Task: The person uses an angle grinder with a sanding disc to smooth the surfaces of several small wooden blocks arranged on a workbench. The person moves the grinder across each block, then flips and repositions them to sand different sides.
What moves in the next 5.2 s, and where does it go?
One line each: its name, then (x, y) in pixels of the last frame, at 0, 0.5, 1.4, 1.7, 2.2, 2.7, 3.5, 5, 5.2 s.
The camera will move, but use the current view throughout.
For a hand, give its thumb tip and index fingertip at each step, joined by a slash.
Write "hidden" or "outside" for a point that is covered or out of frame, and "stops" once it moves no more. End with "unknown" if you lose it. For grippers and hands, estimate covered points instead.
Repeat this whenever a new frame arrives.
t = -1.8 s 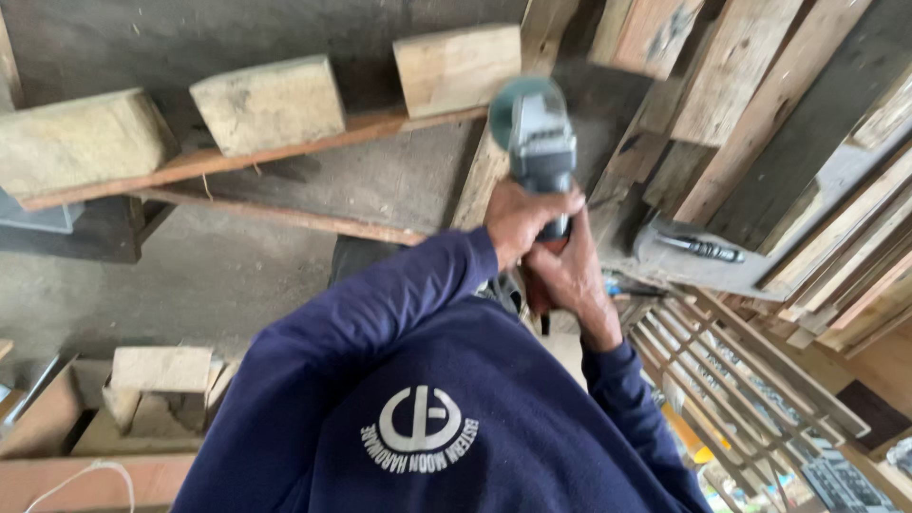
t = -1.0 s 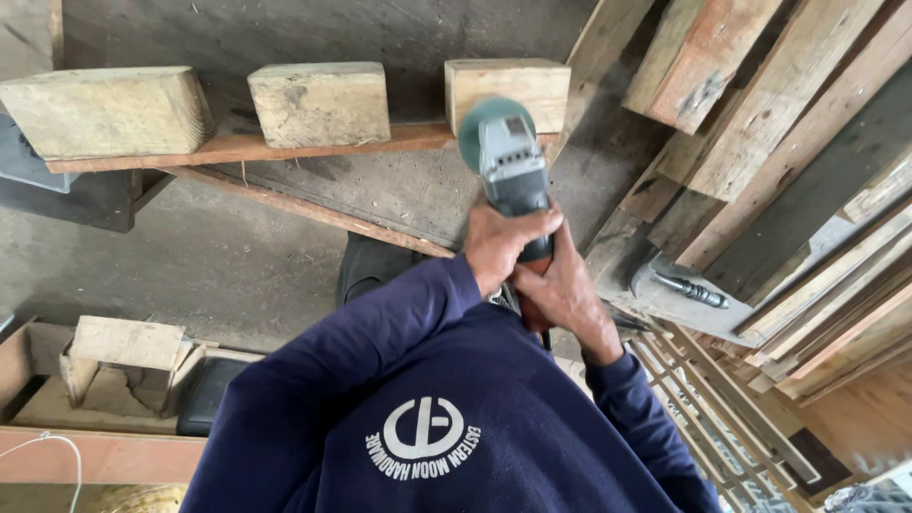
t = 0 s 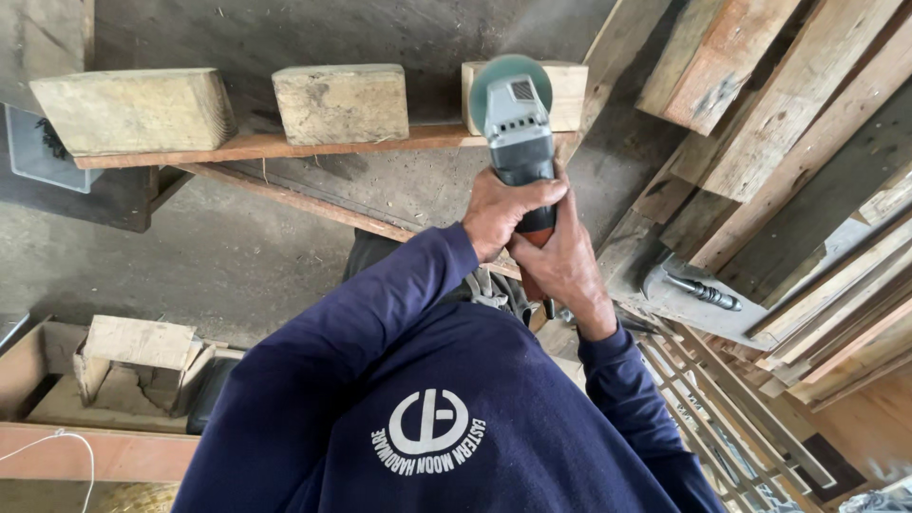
angle grinder with green sanding disc: (523, 158) (547, 154) (519, 199) (529, 175) (583, 192) (403, 211) (545, 190) (284, 168) (275, 165)
left hand: (561, 186)/(559, 175) (577, 187)/(567, 169) (556, 225)/(551, 208) (560, 207)/(556, 189) (599, 236)/(594, 217) (440, 234)/(437, 222) (572, 230)/(567, 211) (302, 210)/(309, 195) (303, 209)/(311, 194)
right hand: (516, 235)/(565, 160) (529, 230)/(581, 158) (512, 266)/(557, 190) (514, 250)/(565, 179) (537, 249)/(591, 207) (408, 286)/(444, 206) (513, 257)/(551, 210) (250, 254)/(324, 193) (233, 240)/(311, 183)

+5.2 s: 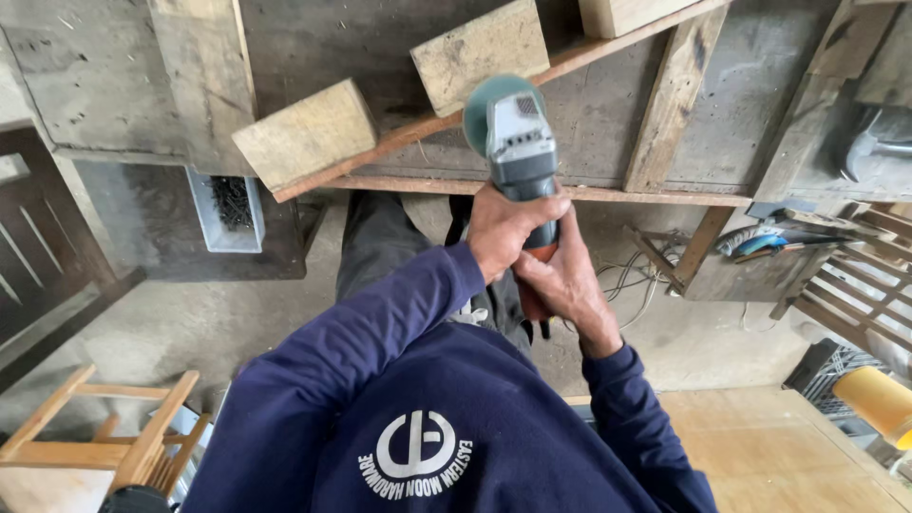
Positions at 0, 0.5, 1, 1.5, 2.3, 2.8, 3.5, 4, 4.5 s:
angle grinder with green sanding disc: (524, 172) (536, 149) (531, 141) (538, 114) (542, 111) (543, 101) (542, 100) (511, 96) (543, 92)
left hand: (566, 204)/(559, 189) (567, 191)/(560, 179) (571, 163)/(563, 157) (573, 154)/(566, 149) (575, 149)/(568, 142) (574, 146)/(569, 146) (576, 137)/(571, 132) (546, 121)/(548, 116) (578, 118)/(575, 109)
right hand: (512, 252)/(552, 180) (516, 233)/(554, 178) (510, 212)/(554, 147) (518, 208)/(558, 157) (522, 205)/(563, 154) (526, 205)/(562, 154) (527, 196)/(568, 136) (516, 185)/(563, 92) (532, 175)/(584, 79)

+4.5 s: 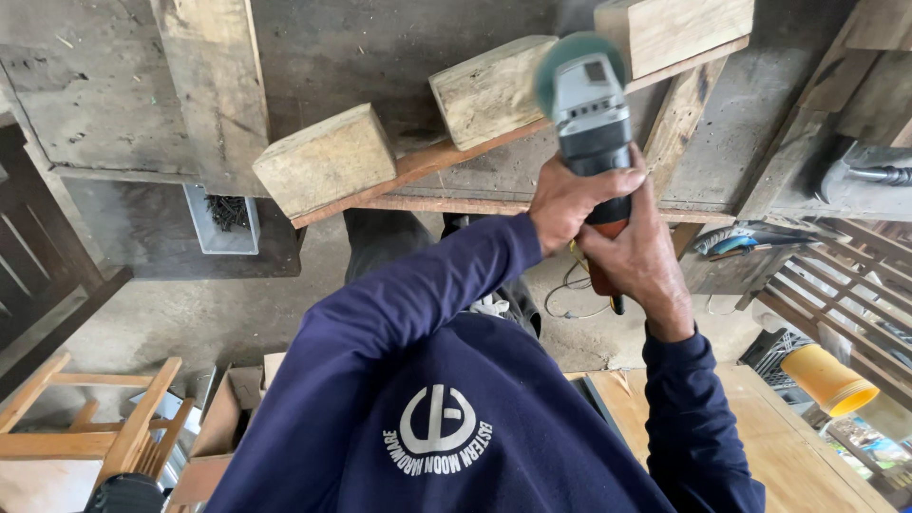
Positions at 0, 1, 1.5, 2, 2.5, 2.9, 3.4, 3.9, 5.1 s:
angle grinder with green sanding disc: (596, 145) (524, 203) (559, 177) (510, 165) (581, 140) (554, 143) (571, 144) (505, 181) (600, 150)
left hand: (633, 177)/(624, 161) (568, 226)/(565, 207) (599, 209)/(593, 193) (554, 189)/(551, 178) (623, 173)/(617, 161) (597, 175)/(589, 163) (614, 176)/(607, 163) (553, 204)/(547, 192) (638, 186)/(631, 169)
right hand: (580, 225)/(638, 137) (532, 272)/(569, 187) (549, 253)/(600, 173) (522, 250)/(558, 152) (570, 223)/(618, 135) (547, 225)/(602, 135) (564, 226)/(616, 138) (520, 259)/(554, 164) (581, 231)/(640, 154)

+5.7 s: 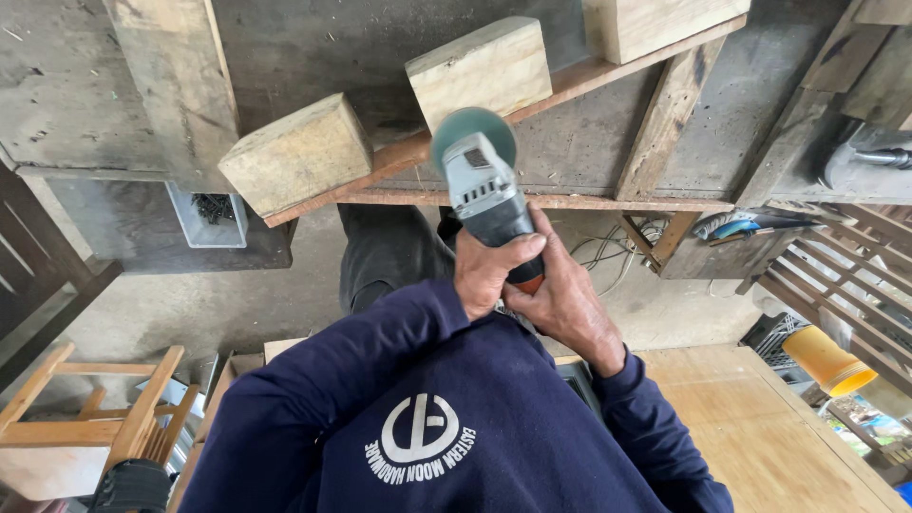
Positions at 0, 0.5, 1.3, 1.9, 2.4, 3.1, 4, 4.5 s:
angle grinder with green sanding disc: (497, 222) (596, 184) (576, 199) (584, 191) (574, 181) (514, 205) (483, 173) (567, 113)
left hand: (536, 241)/(531, 220) (630, 224)/(621, 204) (623, 217)/(609, 201) (630, 217)/(616, 200) (619, 212)/(605, 197) (554, 241)/(551, 216) (524, 196)/(522, 181) (611, 149)/(603, 129)
right hand: (505, 288)/(539, 204) (579, 263)/(631, 188) (565, 268)/(602, 194) (566, 268)/(602, 196) (558, 261)/(598, 189) (517, 278)/(561, 194) (496, 254)/(529, 153) (550, 207)/(597, 129)

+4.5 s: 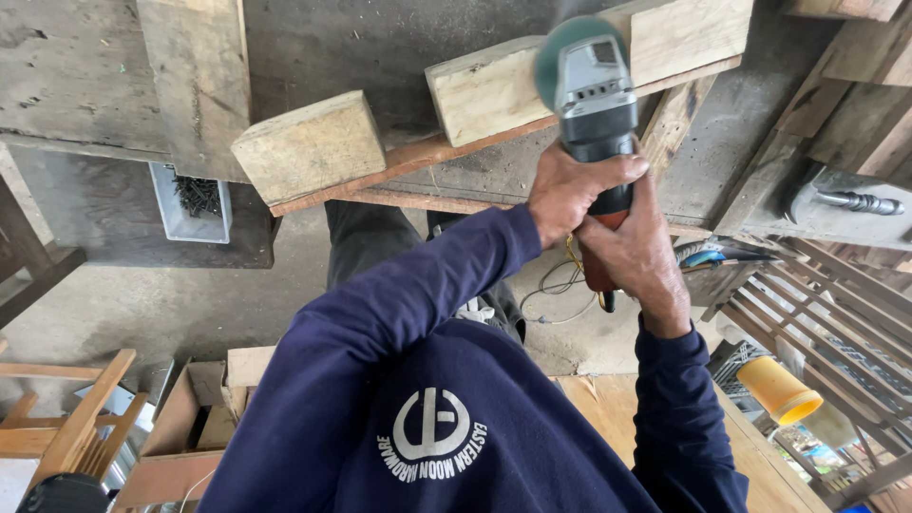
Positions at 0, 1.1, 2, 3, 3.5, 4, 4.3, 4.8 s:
angle grinder with green sanding disc: (600, 128) (387, 244) (382, 258) (418, 255) (480, 237) (423, 242) (430, 215) (429, 231)
left hand: (640, 167)/(631, 149) (421, 264)/(420, 242) (417, 279)/(417, 257) (451, 277)/(450, 256) (511, 267)/(507, 239) (457, 270)/(455, 251) (464, 254)/(464, 240) (459, 244)/(460, 232)
right hand: (574, 217)/(625, 148) (392, 315)/(424, 228) (390, 327)/(418, 242) (422, 320)/(453, 241) (470, 301)/(513, 231) (430, 313)/(461, 236) (431, 300)/(466, 228) (424, 295)/(460, 218)

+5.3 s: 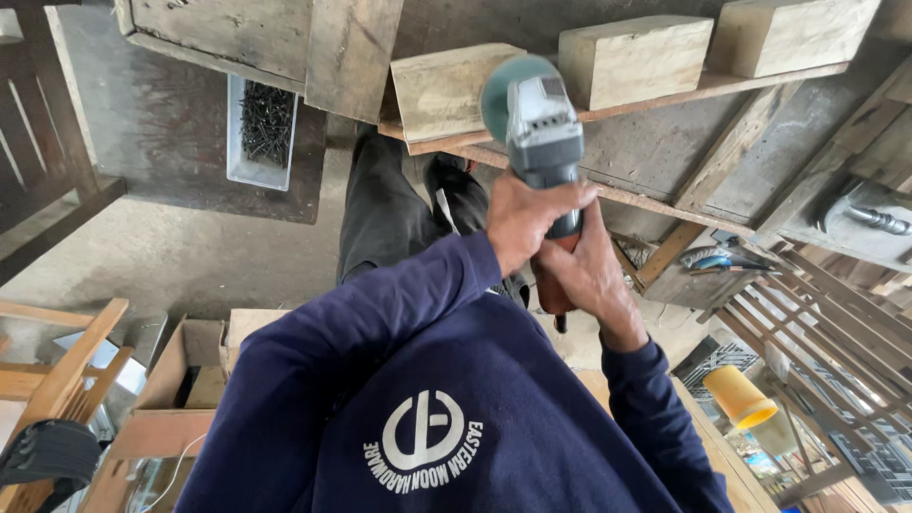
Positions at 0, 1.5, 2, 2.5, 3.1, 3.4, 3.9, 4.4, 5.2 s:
angle grinder with green sanding disc: (547, 157) (537, 187) (549, 160) (542, 202) (512, 170) (477, 177) (503, 160) (543, 150) (535, 182)
left hand: (585, 208)/(575, 200) (579, 210)/(573, 199) (585, 212)/(579, 203) (585, 215)/(580, 205) (553, 202)/(546, 183) (521, 203)/(515, 182) (542, 196)/(541, 179) (583, 187)/(576, 168) (568, 220)/(558, 195)
right hand: (537, 257)/(562, 208) (527, 264)/(568, 190) (533, 259)/(560, 209) (530, 266)/(567, 200) (512, 254)/(559, 164) (485, 260)/(529, 166) (500, 246)/(548, 156) (526, 234)/(583, 156) (517, 261)/(572, 185)

